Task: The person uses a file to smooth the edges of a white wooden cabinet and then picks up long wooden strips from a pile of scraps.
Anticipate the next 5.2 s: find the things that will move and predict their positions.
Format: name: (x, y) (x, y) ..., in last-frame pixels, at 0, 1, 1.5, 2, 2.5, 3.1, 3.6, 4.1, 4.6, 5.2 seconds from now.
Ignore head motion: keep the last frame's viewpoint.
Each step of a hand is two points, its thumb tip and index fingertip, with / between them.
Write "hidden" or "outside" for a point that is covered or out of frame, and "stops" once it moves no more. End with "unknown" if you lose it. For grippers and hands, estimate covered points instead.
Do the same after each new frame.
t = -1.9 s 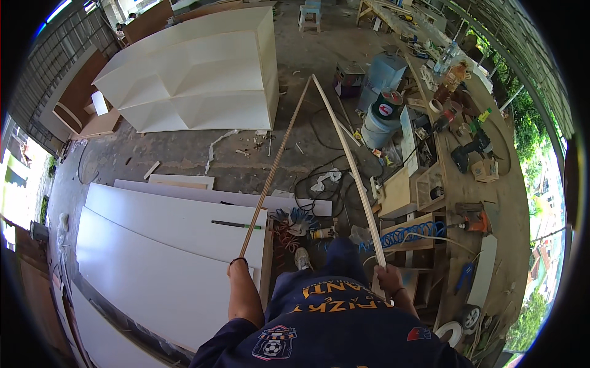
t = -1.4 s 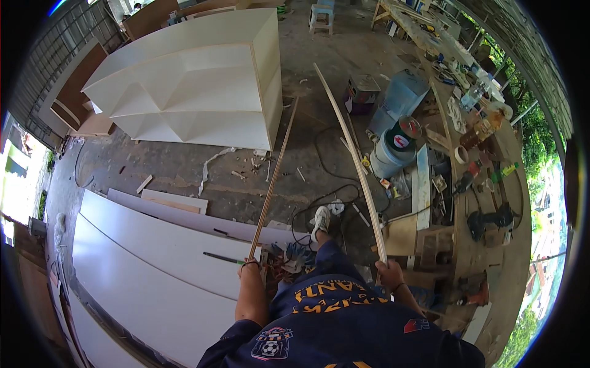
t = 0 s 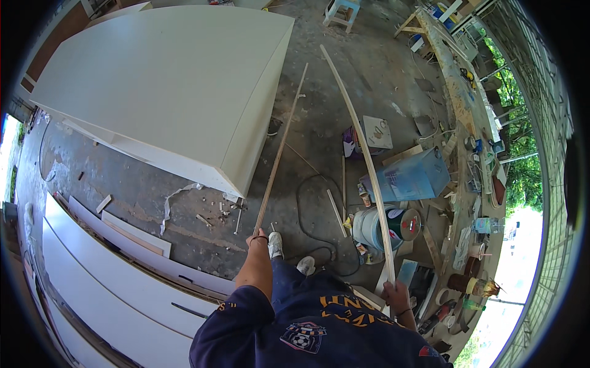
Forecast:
long pale plywood strip: (372, 175) (393, 159) (391, 151) (379, 133) (358, 109) (335, 88) (325, 62) outside outside outside
left hand: (259, 229)/(255, 237) (246, 275)/(246, 278) (266, 288)/(264, 294) (218, 246)/(202, 248) (226, 158)/(183, 148) (219, 163)/(191, 147) (222, 167)/(192, 151) (232, 174)/(188, 178) (252, 290)/(237, 309) (182, 328)/(172, 338)
right hand: (385, 283)/(387, 291) (401, 219)/(400, 223) (396, 205)/(393, 206) (389, 179)/(387, 179) (369, 147)/(367, 148) (346, 121)/(344, 122) (340, 95)/(340, 97) (313, 34)/(316, 38) outside/(262, 1) (149, 1)/outside

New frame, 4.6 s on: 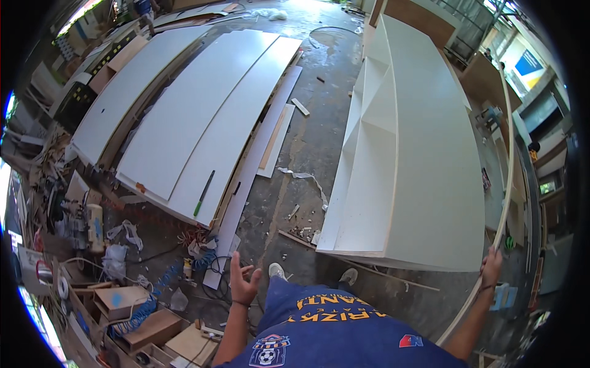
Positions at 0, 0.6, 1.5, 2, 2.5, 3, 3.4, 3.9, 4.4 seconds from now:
long pale plywood strip: (506, 208) (497, 183) (355, 70) (364, 38) (355, 24) (360, 32) (354, 43) (351, 64) (343, 76)
left hand: (260, 271)/(238, 253) (224, 198)/(209, 182) (274, 36)/(271, 30) (289, 24)/(283, 25) (303, 12)/(298, 12) (287, 19)/(283, 19) (314, 30)/(309, 30) (336, 51)/(331, 53) (328, 64)/(324, 66)
right hand: (493, 245)/(488, 251) (489, 172)/(496, 170) (408, 52)/(412, 49) (376, 21)/(382, 18) (344, 12)/(350, 16) (345, 21)/(350, 26) (355, 34)/(359, 37) (347, 43)/(350, 46) (340, 55)/(342, 57)

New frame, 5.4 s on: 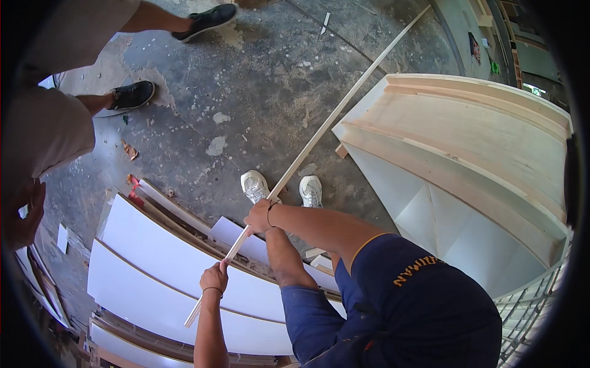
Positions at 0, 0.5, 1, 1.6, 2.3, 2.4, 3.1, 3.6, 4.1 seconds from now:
long pale plywood strip: (312, 144) (324, 132) (340, 124) (322, 147) (316, 155) stops
short pale plywood strip piece: hidden (196, 269) (248, 311) (257, 321) (298, 277) (294, 258) (272, 191) (272, 191) hidden
left hand: (225, 260)/(223, 267) (217, 241)/(212, 254) (249, 310)/(257, 321) (259, 318)/(263, 323) (279, 281)/(273, 282) (270, 284)/(267, 279) (256, 314)/(251, 313) (318, 253)/(304, 253) (404, 267)/(395, 265)
right hand: (249, 236)/(256, 224) (245, 225)/(254, 215) (241, 265)/(247, 250) (241, 261)/(242, 250) (260, 246)/(264, 238) (277, 232)/(283, 213) (375, 290)/(375, 282) (350, 335)/(344, 333) (384, 327)/(379, 323)

